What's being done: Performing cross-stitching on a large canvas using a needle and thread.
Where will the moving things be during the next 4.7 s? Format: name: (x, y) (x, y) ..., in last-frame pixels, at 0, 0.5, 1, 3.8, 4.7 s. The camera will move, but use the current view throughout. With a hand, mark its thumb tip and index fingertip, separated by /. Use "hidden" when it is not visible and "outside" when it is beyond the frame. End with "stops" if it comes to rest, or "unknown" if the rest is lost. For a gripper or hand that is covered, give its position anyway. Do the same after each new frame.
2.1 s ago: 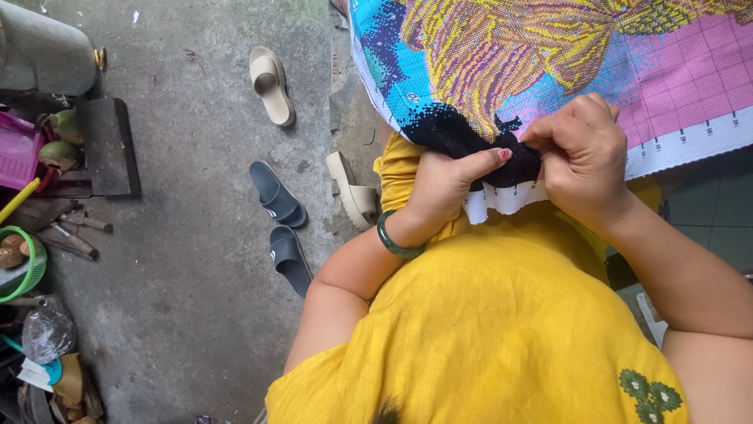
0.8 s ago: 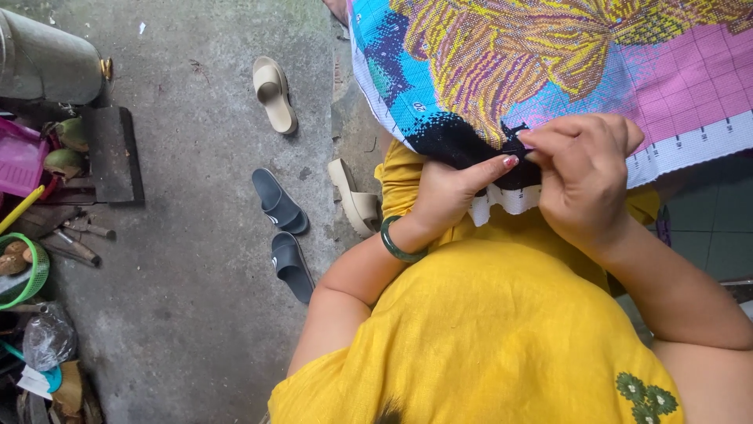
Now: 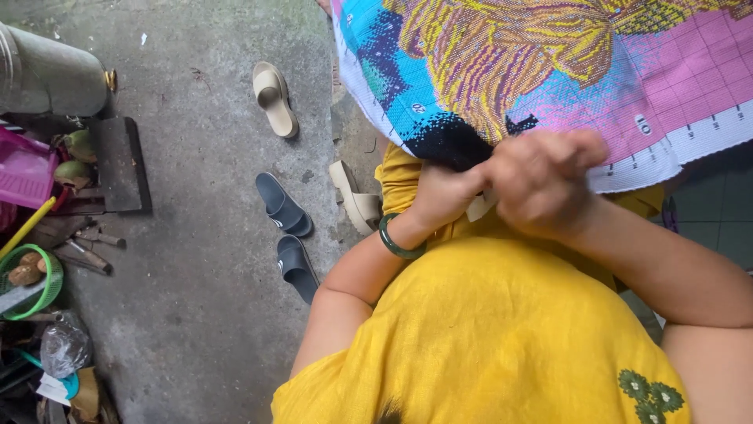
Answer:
large cross-stitch canvas with goldfish pattern: (559, 80) (554, 79) (556, 79) (533, 91) (528, 95)
purple thread snips: (669, 214) (669, 214) hidden hidden (477, 170)
left hand: (496, 167)/(493, 150) (461, 160)/(438, 143) (483, 151)/(481, 137) (450, 148)/(452, 141) (455, 145)/(455, 143)
right hand: (523, 161)/(517, 169) (547, 261)/(552, 250) (672, 221)/(672, 222) unknown

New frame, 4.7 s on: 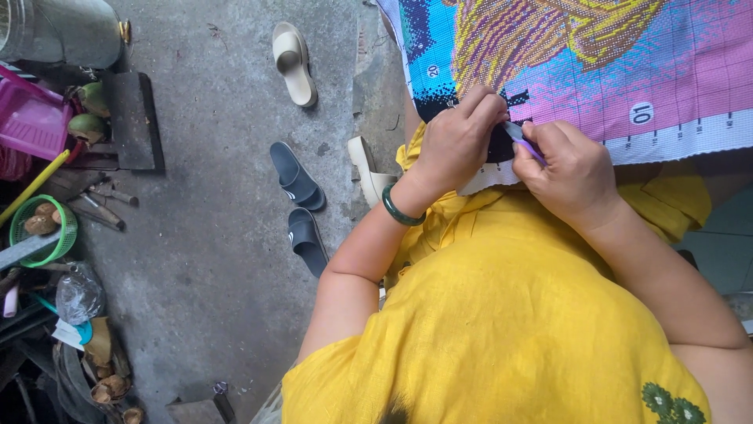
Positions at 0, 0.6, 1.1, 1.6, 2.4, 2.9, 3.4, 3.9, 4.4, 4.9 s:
large cross-stitch canvas with goldfish pattern: (588, 61) (593, 68) (590, 65) (587, 68) (599, 68) outside stops
left hand: (497, 115)/(498, 112) (315, 123)/(291, 114) (505, 157)/(504, 114) (506, 164)/(525, 124) (497, 177)/(527, 138) (366, 105)/(354, 123) (355, 103)/(349, 104) (472, 79)/(461, 56) (488, 88)/(482, 58) (605, 59)/outside
right hand: (527, 143)/(530, 131) outside/(746, 228) (726, 208)/(743, 206) (501, 187)/(525, 114) (606, 135)/(623, 67) unknown

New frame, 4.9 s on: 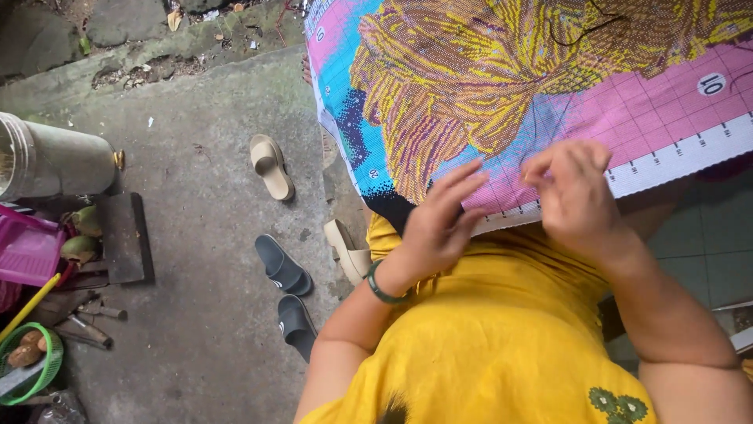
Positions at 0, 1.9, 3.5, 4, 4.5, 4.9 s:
long black embroidery thread: (565, 42) (328, 229) (376, 294) (399, 291) (460, 288) (474, 240)
left hand: (477, 215)/(482, 178) (205, 210)/(209, 217) (154, 302)/(156, 310) (154, 299)/(165, 310) (406, 232)/(403, 210) (432, 181)/(420, 171)

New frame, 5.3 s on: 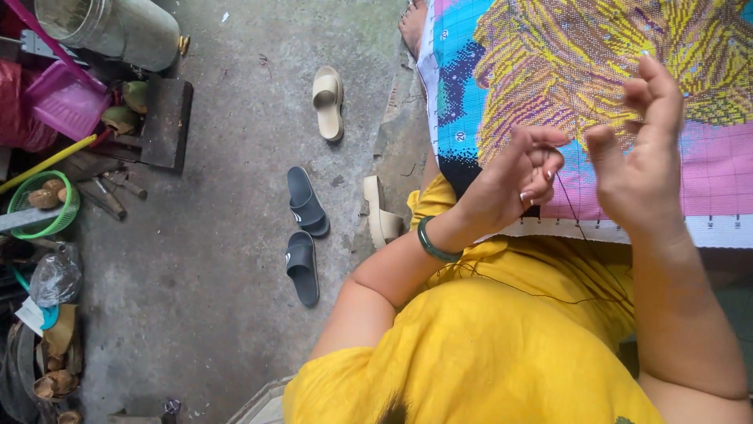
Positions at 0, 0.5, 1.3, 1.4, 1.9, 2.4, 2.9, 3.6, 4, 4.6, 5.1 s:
long black embroidery thread: (579, 226) (522, 248) (563, 195) (563, 189) (583, 180) (550, 289) (542, 286) (540, 285) (556, 208) (542, 218) (529, 280)
sewing needle: hidden hidden (560, 148) (560, 148) (604, 143) (590, 176) (563, 169) (553, 165) (551, 169) (549, 177) (542, 174)
left hand: (518, 132)/(560, 139) (512, 162)/(547, 105) (463, 133)/(554, 90) (456, 135)/(550, 94) (403, 151)/(369, 122) (553, 161)/(579, 157) (545, 169)/(549, 164) (546, 160)/(550, 157) (542, 153)/(550, 147) (538, 160)/(549, 158) (530, 158)/(539, 157)
right hand: (613, 118)/(636, 66) (545, 180)/(549, 175) (566, 149)/(578, 147) (568, 141)/(577, 148) (598, 138)/(623, 149) (590, 169)/(606, 184) (559, 174)/(572, 173) (550, 159)/(554, 164) (552, 177)/(560, 171) (550, 181)/(556, 180) (546, 172)/(546, 173)

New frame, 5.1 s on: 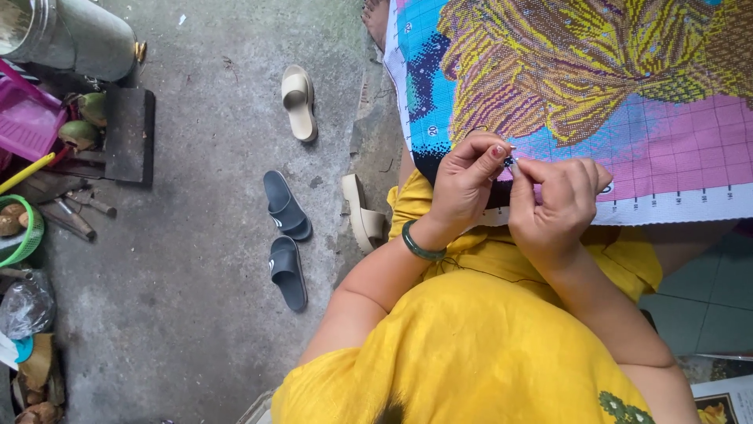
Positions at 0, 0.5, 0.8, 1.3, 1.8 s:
left hand: (500, 146)/(510, 145) (498, 147)/(508, 149) (498, 147)/(505, 152) (499, 150)/(508, 155) (499, 159)/(502, 160)
right hand: (516, 159)/(517, 161) (517, 159)/(519, 160) (516, 159)/(515, 161) (511, 161)/(511, 162) (514, 174)/(510, 162)

